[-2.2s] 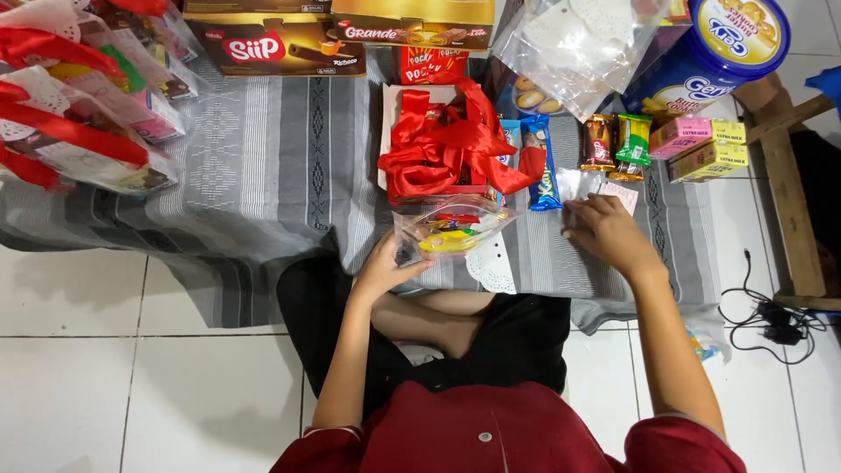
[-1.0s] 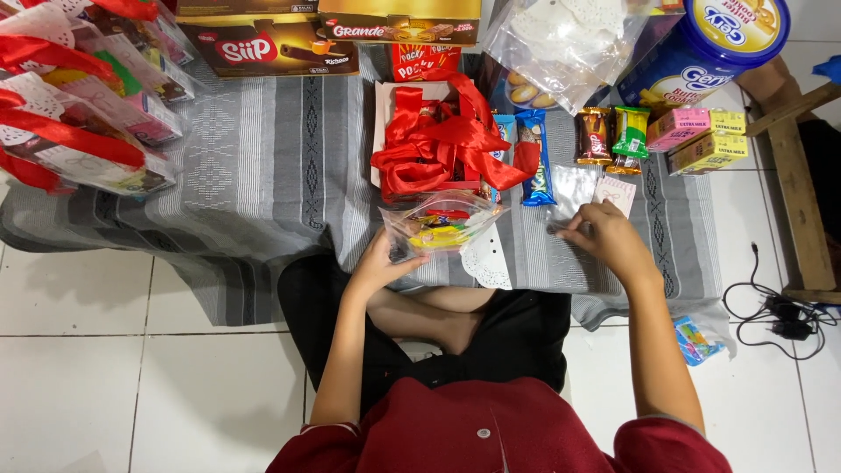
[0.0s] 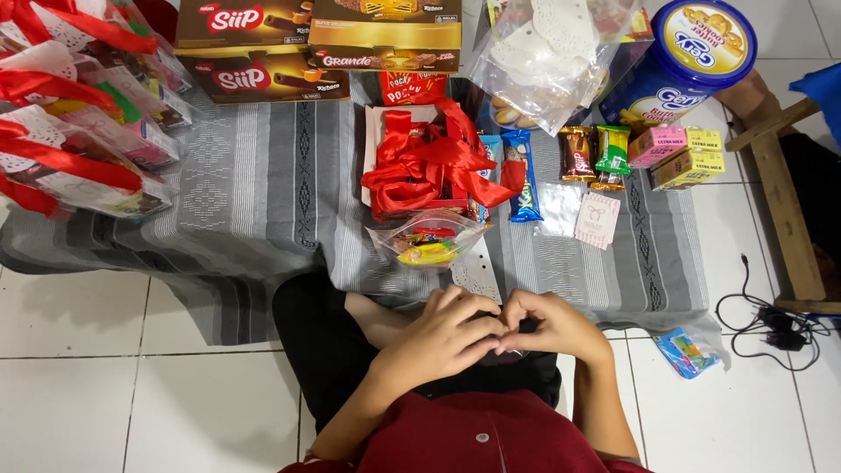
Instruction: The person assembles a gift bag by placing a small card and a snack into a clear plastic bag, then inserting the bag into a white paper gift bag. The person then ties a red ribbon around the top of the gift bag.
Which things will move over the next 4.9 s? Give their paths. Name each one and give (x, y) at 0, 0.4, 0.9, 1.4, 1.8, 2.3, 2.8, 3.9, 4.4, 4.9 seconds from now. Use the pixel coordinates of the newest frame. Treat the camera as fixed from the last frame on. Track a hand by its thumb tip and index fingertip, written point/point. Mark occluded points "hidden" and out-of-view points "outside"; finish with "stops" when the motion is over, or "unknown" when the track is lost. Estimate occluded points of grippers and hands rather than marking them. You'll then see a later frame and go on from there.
small clear plastic sleeve: (506, 344) (478, 345) (470, 351) (466, 348) (473, 345) (476, 343) (463, 336) (453, 335) (439, 344) (435, 354)
small pink printed card: (598, 219) (598, 219) (598, 219) (598, 219) (600, 217) (607, 213) (637, 208) (484, 299) (477, 309) (472, 312)
left hand: (497, 346)/(498, 330) (476, 345)/(473, 338) (472, 338)/(472, 336) (462, 339)/(464, 336) (470, 336)/(470, 334) (473, 336)/(474, 332) (451, 321)/(452, 317) (450, 312)/(458, 305) (447, 315)/(451, 308) (458, 322)/(463, 315)
right hand: (498, 351)/(517, 332) (482, 351)/(480, 340) (486, 347)/(478, 327) (602, 242)/(613, 224) (588, 227)/(602, 224) (593, 224)/(627, 196) (635, 214)/(644, 216) (496, 295)/(501, 288) (484, 315)/(489, 301) (481, 318)/(477, 302)

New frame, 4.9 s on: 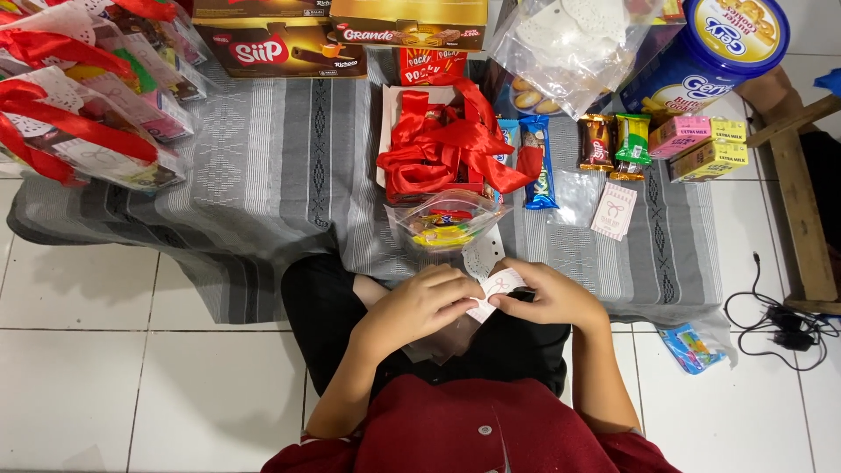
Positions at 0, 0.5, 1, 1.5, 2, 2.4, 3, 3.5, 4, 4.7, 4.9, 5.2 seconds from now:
small clear plastic sleeve: (449, 335) (449, 333) (448, 335) (458, 327) (471, 302) (474, 298) (463, 315) (469, 302) (474, 305) stops
small pink printed card: (494, 292) (492, 290) (495, 298) (493, 296) (477, 296) (475, 294) (465, 314) (470, 301) (474, 303) stops
left hand: (474, 304)/(479, 297) (473, 301)/(482, 292) (474, 307)/(492, 289) (471, 301)/(477, 265) (464, 291)/(459, 297) (463, 289)/(461, 295) (476, 294)/(473, 298) (476, 309)/(470, 300) (466, 306)/(458, 307) stops
right hand: (496, 302)/(492, 286) (490, 300)/(486, 288) (492, 308)/(496, 302) (486, 295)/(485, 283) (495, 292)/(500, 283) (496, 288)/(500, 283) (480, 307)/(481, 301) (484, 308)/(487, 303) (485, 308)/(484, 307) stops

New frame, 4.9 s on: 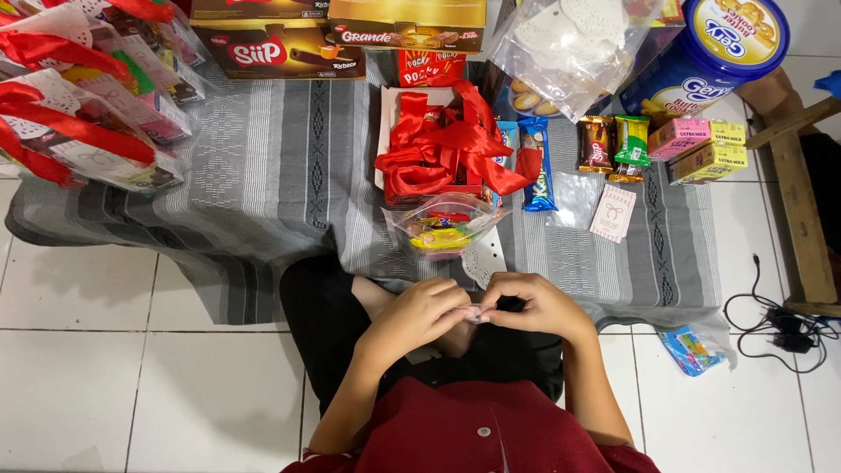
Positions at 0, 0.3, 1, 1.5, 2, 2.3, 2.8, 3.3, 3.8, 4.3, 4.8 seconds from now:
clear zip pouch of snacks: (444, 229) (444, 229) (444, 229) (444, 229) (444, 230) (444, 232) (434, 234) (431, 233) stops
small clear plastic sleeve: (474, 314) (471, 314) (468, 302) (471, 214) (448, 225) (438, 231) hidden hidden hidden hidden hidden
small pink printed card: (474, 314) (471, 314) (468, 305) (471, 214) (448, 225) (438, 231) (438, 235) (434, 240) hidden hidden hidden
left hand: (468, 312)/(458, 314) (466, 311)/(457, 314) (436, 301)/(436, 307) (401, 263)/(391, 236) (409, 268)/(399, 256) (410, 269)/(399, 248) stops
right hand: (481, 318)/(484, 316) (481, 317)/(478, 316) (498, 290)/(489, 289) (514, 208)/(509, 187) (474, 208)/(445, 204) (452, 220)/(449, 218) (446, 256)/(432, 232) (454, 244)/(436, 236) (443, 255)/(433, 239) (451, 258)/(439, 247) (445, 263)/(435, 245)

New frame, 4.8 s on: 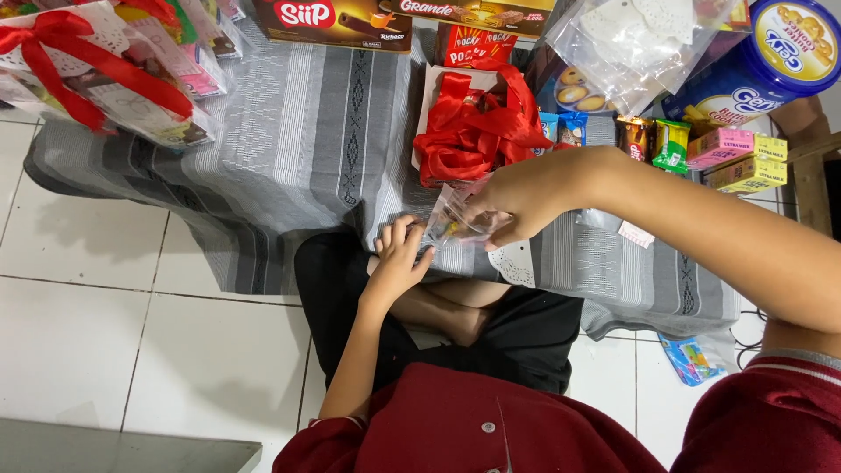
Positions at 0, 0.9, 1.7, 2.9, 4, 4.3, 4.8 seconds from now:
clear zip pouch of snacks: (457, 217) (461, 211) (455, 219) (490, 217) stops
left hand: (432, 252)/(424, 231) (433, 252)/(424, 231) (432, 252)/(424, 234) (467, 251)/(457, 189) (469, 222)/(465, 207) stops
right hand: (487, 249)/(474, 229) (498, 221)/(496, 213) (487, 240)/(479, 233) (510, 238)/(539, 147) (482, 220)/(490, 210) (489, 220)/(497, 213) (494, 217)/(501, 209)

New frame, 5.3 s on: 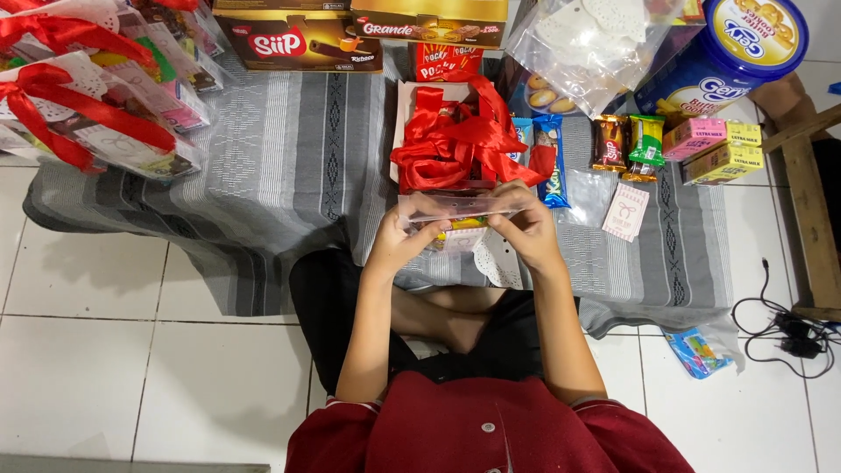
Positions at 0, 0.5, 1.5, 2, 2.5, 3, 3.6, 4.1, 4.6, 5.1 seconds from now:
clear zip pouch of snacks: (463, 219) (460, 220) (443, 224) (438, 228) (432, 228) (429, 229) (452, 223) (445, 225) (450, 221) (453, 221)
left hand: (450, 224)/(444, 213) (422, 223)/(418, 219) (429, 216)/(427, 215) (429, 215)/(427, 215) (428, 217)/(421, 220) (422, 220)/(418, 224) (425, 221)/(421, 220) (439, 239)/(428, 210) (441, 261)/(423, 221) (439, 262)/(421, 224)
right hand: (487, 216)/(491, 208) (502, 213)/(507, 209) (466, 223)/(467, 211) (457, 224)/(455, 214) (447, 222)/(445, 212) (439, 228)/(443, 216) (487, 224)/(475, 199) (474, 217)/(473, 203) (486, 240)/(473, 192) (476, 220)/(480, 205)

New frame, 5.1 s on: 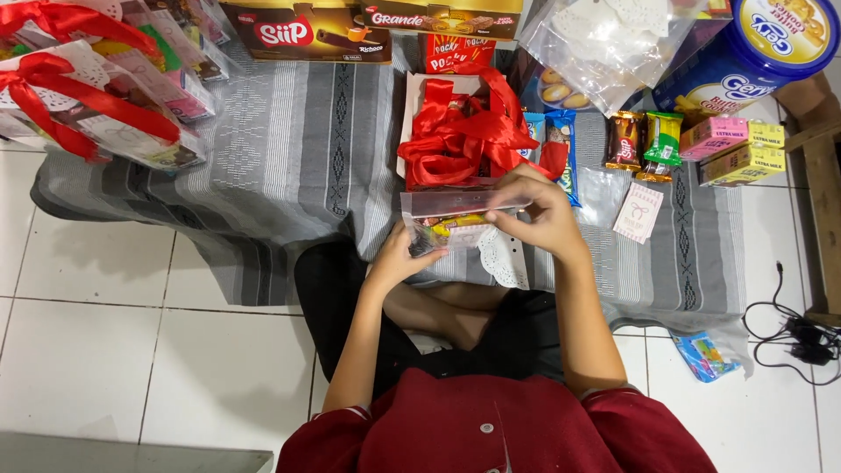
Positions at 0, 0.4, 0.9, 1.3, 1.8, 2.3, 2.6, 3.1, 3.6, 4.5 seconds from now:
folded white paper doily: (503, 260) (503, 260) (503, 260) (503, 260) (503, 260) (502, 248) (509, 243) (511, 241) (540, 270) (493, 94)
left hand: (442, 259)/(426, 220) (442, 260)/(426, 221) (443, 258)/(426, 219) (443, 260)/(425, 219) (443, 257)/(426, 216) (442, 258)/(428, 211) (428, 234)/(422, 184) (415, 197)/(447, 182) (462, 286)/(473, 253) (460, 75)/(447, 75)
right hand: (481, 219)/(486, 205) (483, 216)/(487, 208) (501, 208)/(505, 197) (507, 219)/(522, 170) (511, 218)/(518, 183) (508, 284)/(517, 268) (522, 274)/(523, 264) (534, 266)/(531, 261) (586, 303)/(592, 310) (567, 311)/(585, 279)

